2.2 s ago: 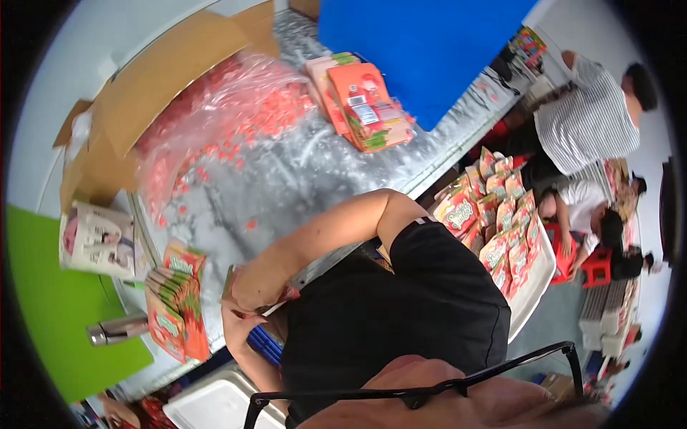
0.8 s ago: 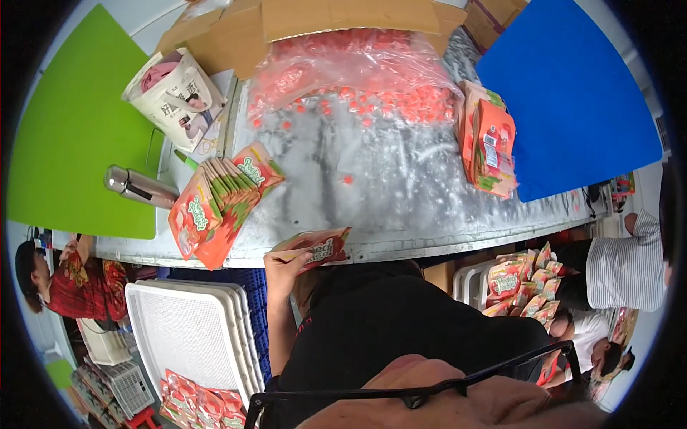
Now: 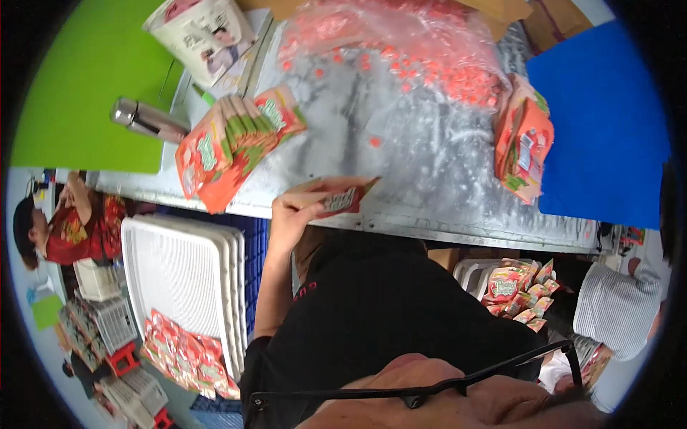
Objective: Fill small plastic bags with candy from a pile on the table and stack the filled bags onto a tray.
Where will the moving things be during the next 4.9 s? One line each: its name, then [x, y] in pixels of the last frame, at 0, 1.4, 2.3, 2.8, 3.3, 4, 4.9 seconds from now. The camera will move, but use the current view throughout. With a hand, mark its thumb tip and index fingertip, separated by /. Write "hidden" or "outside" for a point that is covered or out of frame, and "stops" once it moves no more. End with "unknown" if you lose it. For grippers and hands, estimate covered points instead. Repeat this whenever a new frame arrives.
red candy pouch: [339, 197] [310, 218] [317, 222] [303, 238] [181, 321] [211, 355] [209, 331]
left hand: [320, 208]/[321, 198] [295, 199]/[298, 194] [312, 198]/[311, 187] [300, 197]/[308, 190] [181, 325]/[183, 309] [212, 330]/[201, 340] [230, 129]/[219, 130]
right hand: [437, 280]/[443, 283] [335, 182]/[335, 178] [331, 189]/[329, 184] [330, 180]/[325, 177] [309, 161]/[302, 162] [342, 164]/[339, 164] [476, 42]/[472, 43]

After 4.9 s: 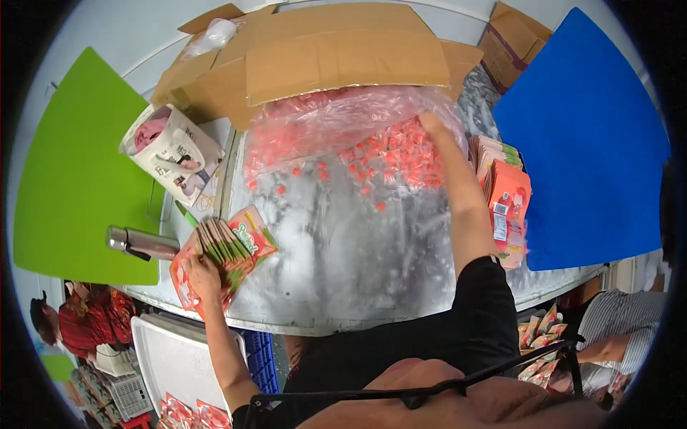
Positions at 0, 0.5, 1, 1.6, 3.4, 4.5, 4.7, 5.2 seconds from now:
red candy pouch: [189, 273] [215, 283] [280, 288] [287, 288] [307, 341] stops
handful of wrapped red candies: hidden hidden hidden hidden [337, 207] [351, 247] stops
left hand: [207, 255]/[197, 255] [232, 288]/[229, 295] [303, 292]/[303, 294] [307, 289]/[302, 296] [308, 344]/[294, 323] [306, 353]/[289, 327] stops
right hand: [416, 107]/[413, 108] [354, 159]/[361, 138] [320, 315]/[303, 300] [311, 317]/[301, 309] [322, 228]/[319, 206] [376, 251]/[375, 228] [390, 252]/[385, 231] [345, 261]/[336, 242]

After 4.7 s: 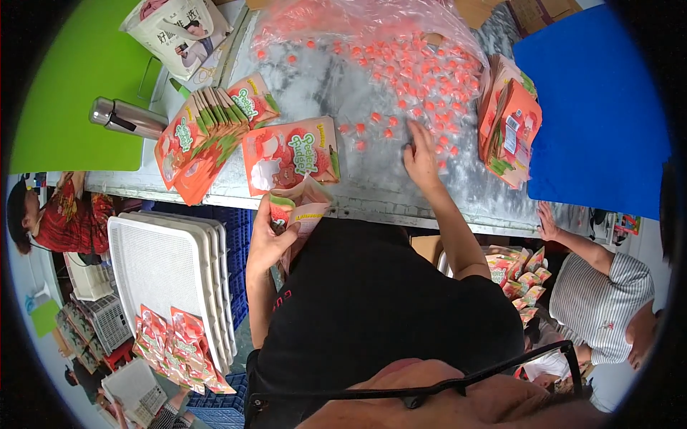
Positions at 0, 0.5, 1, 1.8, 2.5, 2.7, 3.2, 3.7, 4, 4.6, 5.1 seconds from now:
red candy pouch: [302, 214] [298, 214] [302, 187] [327, 167] [295, 168] [290, 171] [287, 171] [287, 169] [301, 168] [332, 171] [334, 166]
handful of wrapped red candies: [369, 129] [365, 130] [371, 144] [350, 139] hidden hidden hidden hidden hidden hidden hidden
handful of wrapped red candies: hidden hidden hidden hidden [413, 132] [401, 148] [399, 153] [399, 153] [401, 163] [391, 142] [355, 142]
left hand: [297, 227]/[286, 191] [296, 228]/[282, 190] [304, 210]/[284, 168] [329, 193]/[310, 150] [314, 191]/[276, 160] [308, 192]/[270, 163] [306, 194]/[272, 167] [305, 194]/[270, 164] [319, 194]/[284, 159] [341, 196]/[315, 155] [339, 195]/[317, 153]
right hand: [409, 147]/[410, 123] [360, 140]/[357, 117] [364, 143]/[362, 136] [358, 126]/[343, 119] [389, 145]/[397, 126] [429, 142]/[424, 125] [419, 150]/[411, 140] [408, 154]/[409, 134] [386, 170]/[387, 155] [409, 111]/[398, 114] [369, 122]/[349, 123]

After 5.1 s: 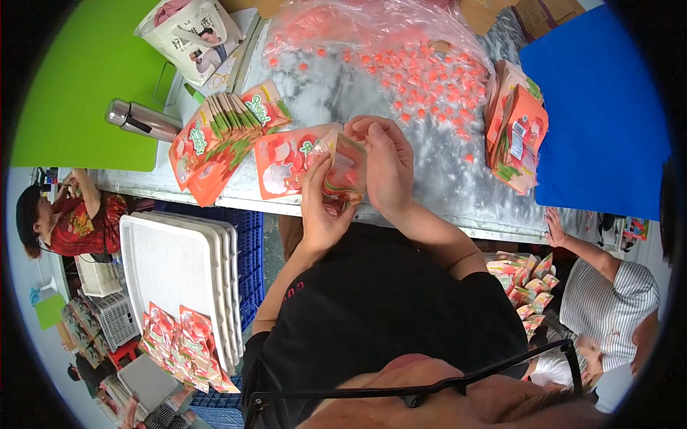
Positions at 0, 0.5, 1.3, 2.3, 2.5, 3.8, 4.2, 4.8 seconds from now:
red candy pouch: [342, 172] [309, 172] [302, 173] [318, 172] [324, 169] [334, 166] [302, 168] [321, 194]
handful of wrapped red candies: hidden [401, 105] [379, 158] [386, 157] [393, 145] [349, 152] hidden hidden
left hand: [347, 199]/[326, 159] [323, 193]/[288, 164] [322, 195]/[285, 165] [333, 200]/[298, 166] [337, 196]/[305, 162] [346, 192]/[319, 154] [335, 182]/[299, 156] [331, 208]/[324, 173]
right hand: [374, 128]/[355, 130] [380, 123]/[388, 104] [401, 143]/[400, 124] [376, 160]/[376, 149] [384, 141]/[388, 135] [346, 144]/[335, 134] [307, 177]/[301, 143] [358, 179]/[344, 173]

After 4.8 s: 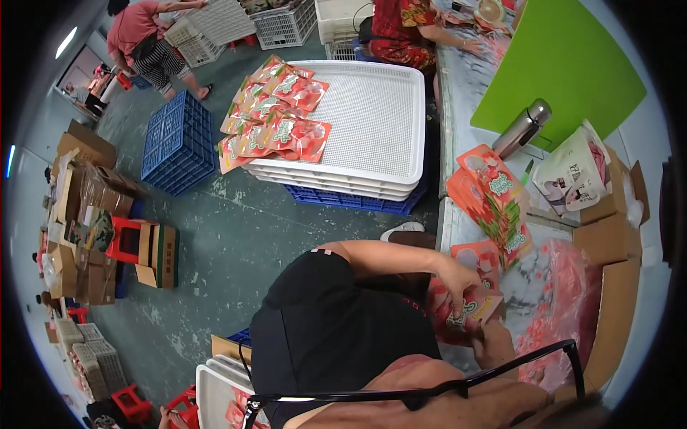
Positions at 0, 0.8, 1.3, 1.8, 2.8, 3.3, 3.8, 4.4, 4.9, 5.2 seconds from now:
red candy pouch: [464, 309] [460, 294] [447, 282] [449, 276] [456, 275] [455, 275] [454, 276] [455, 275] [473, 275] [481, 269]
left hand: [454, 318]/[478, 310] [461, 301]/[471, 292] [466, 283]/[473, 279] [465, 271]/[468, 270] [471, 253]/[474, 257] [471, 244]/[476, 260] [474, 251]/[478, 264] [472, 245]/[478, 261] [473, 261]/[466, 263] [467, 258]/[451, 249]
right hand: [476, 340]/[480, 329] [470, 308]/[473, 301] [471, 286]/[465, 271] [477, 286]/[484, 276] [490, 273]/[491, 267] [496, 273]/[496, 266] [494, 273]/[494, 263] [499, 280]/[497, 271] [513, 284]/[511, 277] [521, 284]/[520, 281]

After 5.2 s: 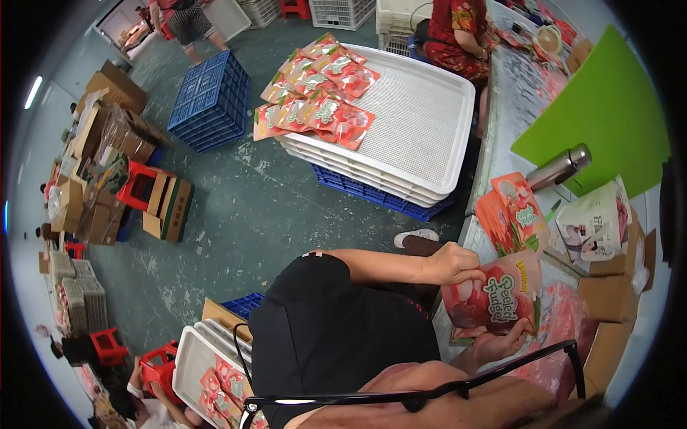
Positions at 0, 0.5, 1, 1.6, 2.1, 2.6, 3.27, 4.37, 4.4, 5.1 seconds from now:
red candy pouch: [493, 295] [477, 281] [447, 165] [339, 88] stops
red candy pouch: [465, 335] [465, 335] [465, 335] [465, 335] [512, 303] [520, 327] [525, 339] [513, 337] [513, 336] [525, 343]
left hand: [480, 280]/[467, 268] [487, 265]/[485, 269] [418, 133]/[423, 137] [362, 113]/[356, 94] [472, 228]/[478, 221] [462, 333]/[467, 326] [468, 325]/[467, 322] [457, 314]/[460, 309] [457, 313]/[459, 308] [478, 312]/[482, 307]
right hand: [525, 317]/[524, 314] [510, 302]/[509, 292] [500, 280]/[507, 268] [469, 318]/[468, 313] [466, 328]/[465, 324] [463, 356]/[465, 351] [465, 337]/[470, 339] [453, 320]/[455, 323] [452, 319]/[456, 323] [455, 316]/[467, 312]

